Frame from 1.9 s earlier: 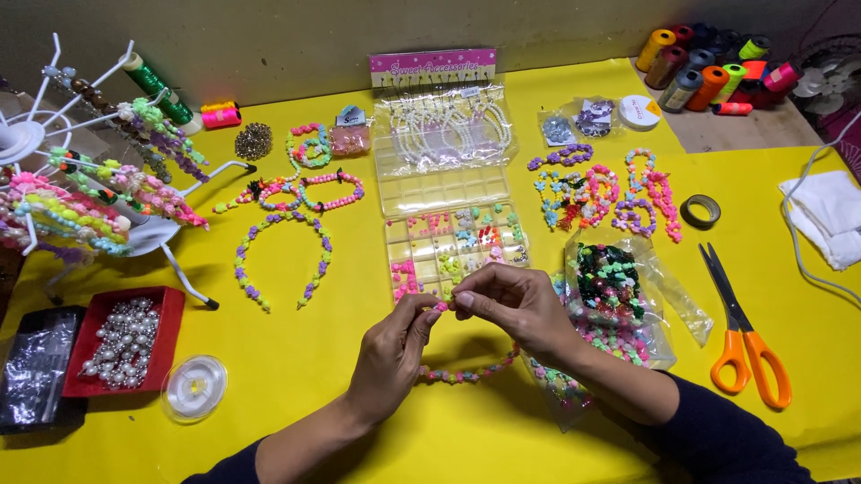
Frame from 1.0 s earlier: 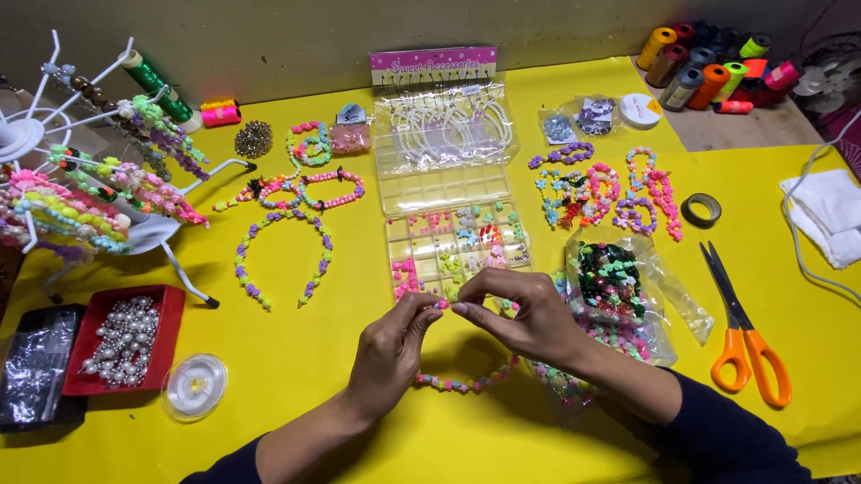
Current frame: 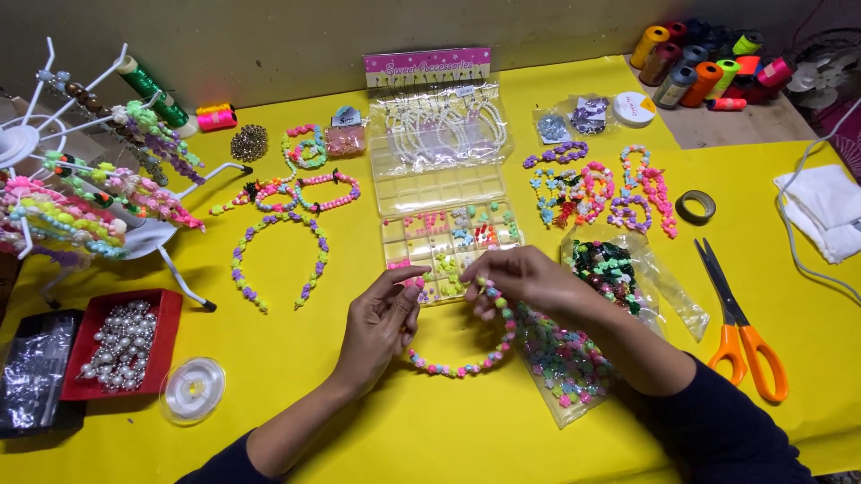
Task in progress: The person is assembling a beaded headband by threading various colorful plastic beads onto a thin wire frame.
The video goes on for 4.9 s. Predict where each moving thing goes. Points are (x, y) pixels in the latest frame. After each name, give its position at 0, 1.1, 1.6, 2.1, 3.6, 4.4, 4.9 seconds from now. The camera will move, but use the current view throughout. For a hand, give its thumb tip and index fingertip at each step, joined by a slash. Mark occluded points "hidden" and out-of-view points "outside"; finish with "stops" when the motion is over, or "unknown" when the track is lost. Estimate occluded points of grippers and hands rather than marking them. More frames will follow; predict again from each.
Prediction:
multicolored beaded headband: (461, 371) (459, 383) (462, 386) (463, 388) (464, 400) (467, 410) (466, 411)
left hand: (415, 291)/(429, 272) (422, 291)/(432, 280) (433, 300)/(442, 289) (434, 303)/(444, 292) (442, 317)/(437, 328) stops
right hand: (481, 278)/(465, 292) (489, 271)/(476, 257) (470, 290)/(461, 276) (469, 288)/(464, 277) (455, 307)/(451, 302) stops

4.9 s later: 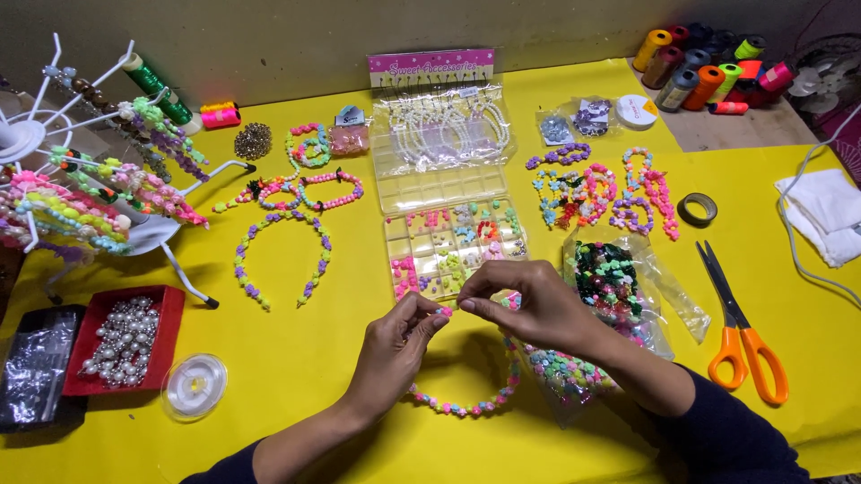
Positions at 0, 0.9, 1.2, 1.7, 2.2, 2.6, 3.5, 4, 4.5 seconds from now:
multicolored beaded headband: (468, 410) (470, 408) (467, 358) (464, 365) (464, 355) (470, 371) (472, 371) (475, 379) (474, 379)
left hand: (446, 318)/(440, 325) (448, 316)/(439, 310) (432, 301)/(429, 305) (418, 300)/(435, 283) (415, 296)/(429, 294) (449, 286)/(450, 256) (457, 283)/(464, 267) (462, 291)/(467, 279) (461, 291)/(467, 282)
right hand: (463, 307)/(460, 303) (456, 298)/(448, 289) (480, 264)/(474, 251) (469, 271)/(463, 264) (473, 271)/(465, 257) (462, 282)/(452, 259) (470, 274)/(465, 273) (475, 274)/(477, 284) (466, 286)/(478, 286)

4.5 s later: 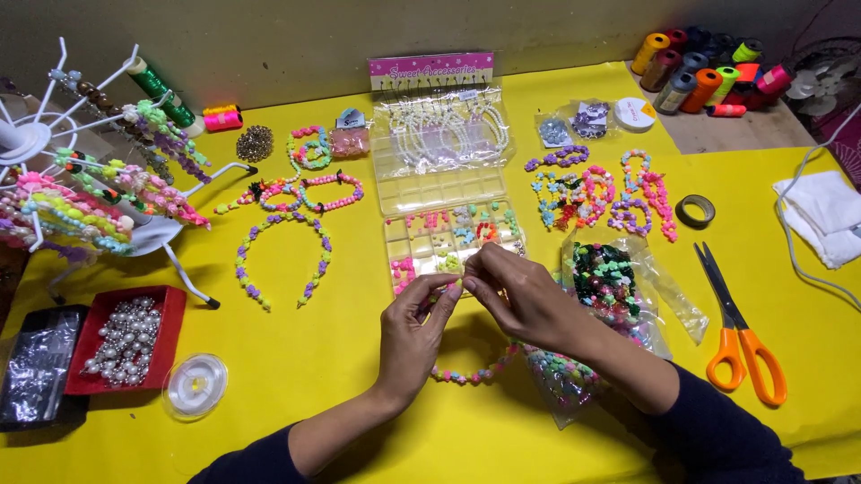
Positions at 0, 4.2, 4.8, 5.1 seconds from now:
multicolored beaded headband: (471, 378) (274, 252) stops
clear box of dark mixed beads: (604, 280) (604, 280) (600, 287) (624, 282)
left hand: (458, 291)/(465, 283) (623, 448)/(617, 434) (287, 290)/(242, 278) (266, 298)/(246, 291)

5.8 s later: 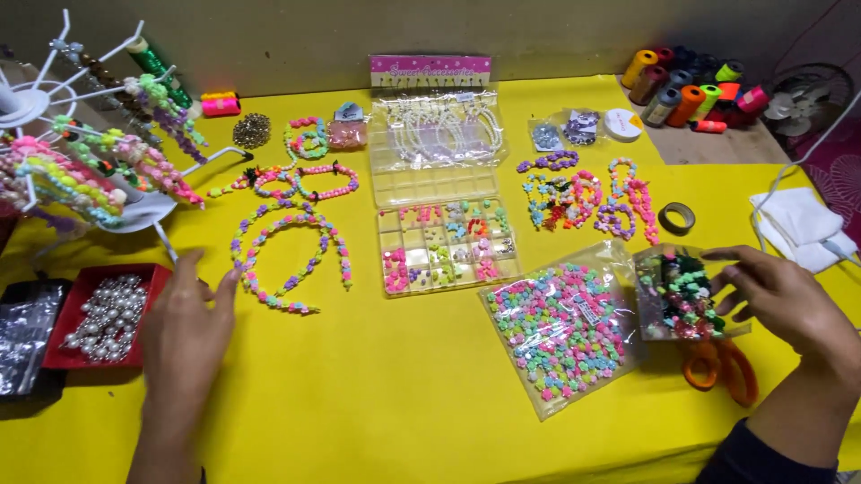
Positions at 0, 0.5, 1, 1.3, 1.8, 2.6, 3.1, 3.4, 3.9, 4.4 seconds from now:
clear box of dark mixed beads: (679, 294) (490, 369) (470, 359) (472, 359) (477, 354) (433, 336) (433, 336) (423, 339) (350, 336) (341, 334)
plastic bag of pastel beads: (562, 327) (562, 327) (561, 332) (597, 317) stops
clear spool of beading thread: (171, 370) (171, 370) (171, 370) (171, 370) (171, 370) (171, 370) (171, 370) (171, 369) (171, 373) (396, 390)
left hand: (235, 277)/(200, 256) (374, 414)/(360, 357) (441, 434)/(446, 377) (453, 416)/(452, 364) (408, 385)/(416, 327) (377, 323)/(384, 289) (231, 357)/(187, 311) (208, 380)/(147, 349) (200, 379)/(156, 354) (413, 421)/(387, 344)
right hand: (726, 275)/(703, 262) (532, 333)/(514, 315) (544, 346)/(542, 287) (574, 325)/(579, 270) (493, 317)/(493, 304) (505, 275)/(499, 264) (500, 287)/(498, 266) (456, 375)/(462, 338) (386, 364)/(379, 300) (422, 390)/(392, 325)

